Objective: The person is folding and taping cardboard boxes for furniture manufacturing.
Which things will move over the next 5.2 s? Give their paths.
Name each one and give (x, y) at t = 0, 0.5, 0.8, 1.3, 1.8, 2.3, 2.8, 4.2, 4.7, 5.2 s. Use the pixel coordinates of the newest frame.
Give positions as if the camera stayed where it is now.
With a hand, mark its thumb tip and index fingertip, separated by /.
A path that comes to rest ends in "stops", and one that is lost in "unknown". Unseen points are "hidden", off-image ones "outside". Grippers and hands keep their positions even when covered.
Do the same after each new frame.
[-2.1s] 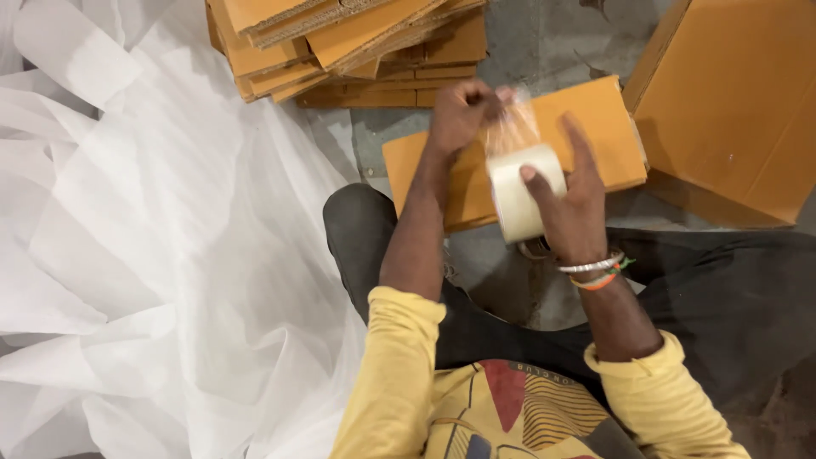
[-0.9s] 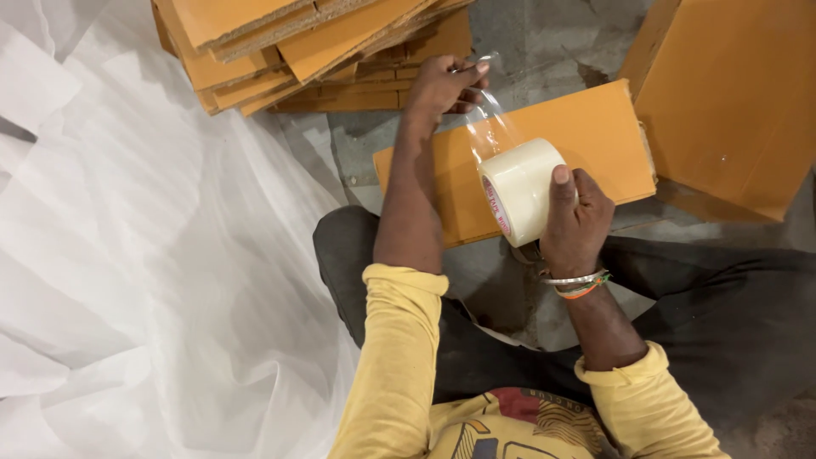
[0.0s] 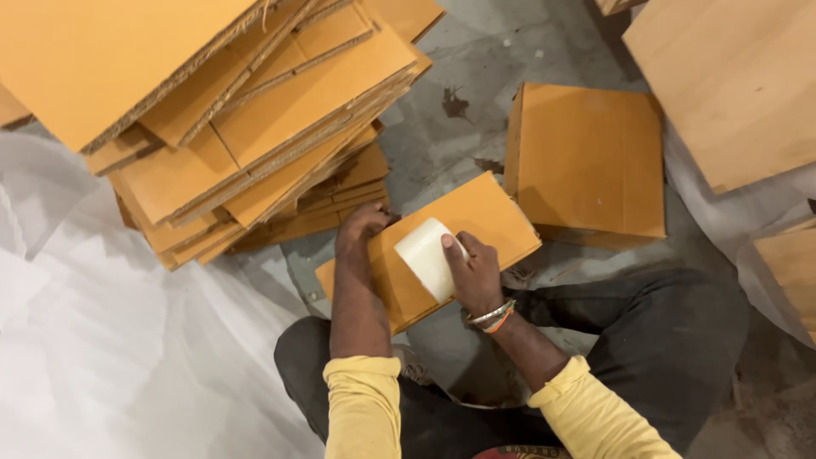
roll of clear packing tape: (431, 259) (429, 245) (423, 248) (432, 249) (433, 256) (435, 255) (432, 254) (449, 320) (458, 343) (465, 364)
left hand: (397, 221)/(391, 215) (404, 177)/(403, 188) (417, 176)/(406, 190) (417, 187)/(410, 202) (402, 176)/(397, 198) (419, 195)/(408, 205) (418, 297)/(379, 229) (409, 318)/(375, 243) (486, 331)/(475, 323) (465, 318)/(463, 311)
right hand: (445, 237)/(456, 259) (444, 225)/(453, 246) (439, 226)/(448, 248) (446, 227)/(454, 250) (450, 234)/(456, 253) (450, 236)/(456, 253) (448, 235)/(442, 243) (456, 312)/(467, 324) (453, 322)/(452, 317) (466, 323)/(472, 294)

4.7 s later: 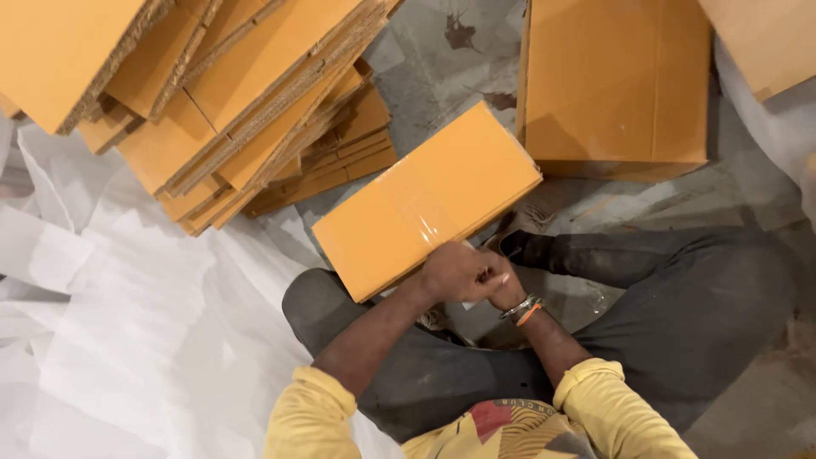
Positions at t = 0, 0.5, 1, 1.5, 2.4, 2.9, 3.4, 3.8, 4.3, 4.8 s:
roll of clear packing tape: (480, 292) (492, 310) (508, 292) (528, 313) (457, 253) (465, 258) (516, 226) (633, 128) (576, 195) (476, 287)
orange cardboard box: (427, 201) (427, 201) (427, 201) (427, 201) (430, 173) (430, 175) (437, 169) (437, 164) (440, 158) (461, 197)
left hand: (503, 282)/(492, 273) (487, 266)/(485, 259) (489, 263)/(487, 258) (483, 250)/(491, 242) (433, 146)/(403, 137) (430, 137)/(405, 142) (431, 137)/(405, 137) (430, 136)/(403, 136) (432, 128)/(410, 136) (452, 159)/(425, 165)
right hand: (475, 271)/(474, 265) (491, 270)/(497, 239) (499, 276)/(502, 276) (514, 291)/(514, 286) (451, 245)/(477, 225) (473, 249)/(489, 232) (518, 223)/(537, 203) (605, 149)/(604, 119) (584, 199)/(577, 186) (480, 261)/(469, 258)

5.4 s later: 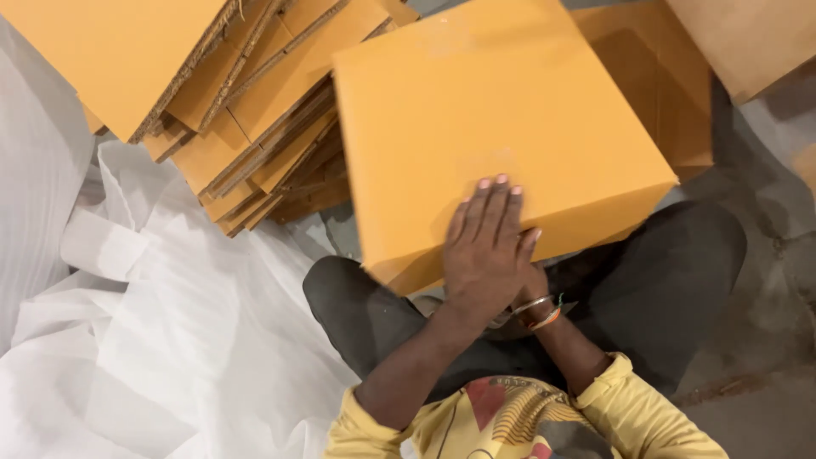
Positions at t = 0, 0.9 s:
roll of clear packing tape: (510, 266) (549, 238)
orange cardboard box: (497, 140) (609, 86)
left hand: (538, 229)/(513, 188) (562, 177)/(532, 139)
right hand: (485, 270)/(492, 235) (563, 232)/(559, 230)

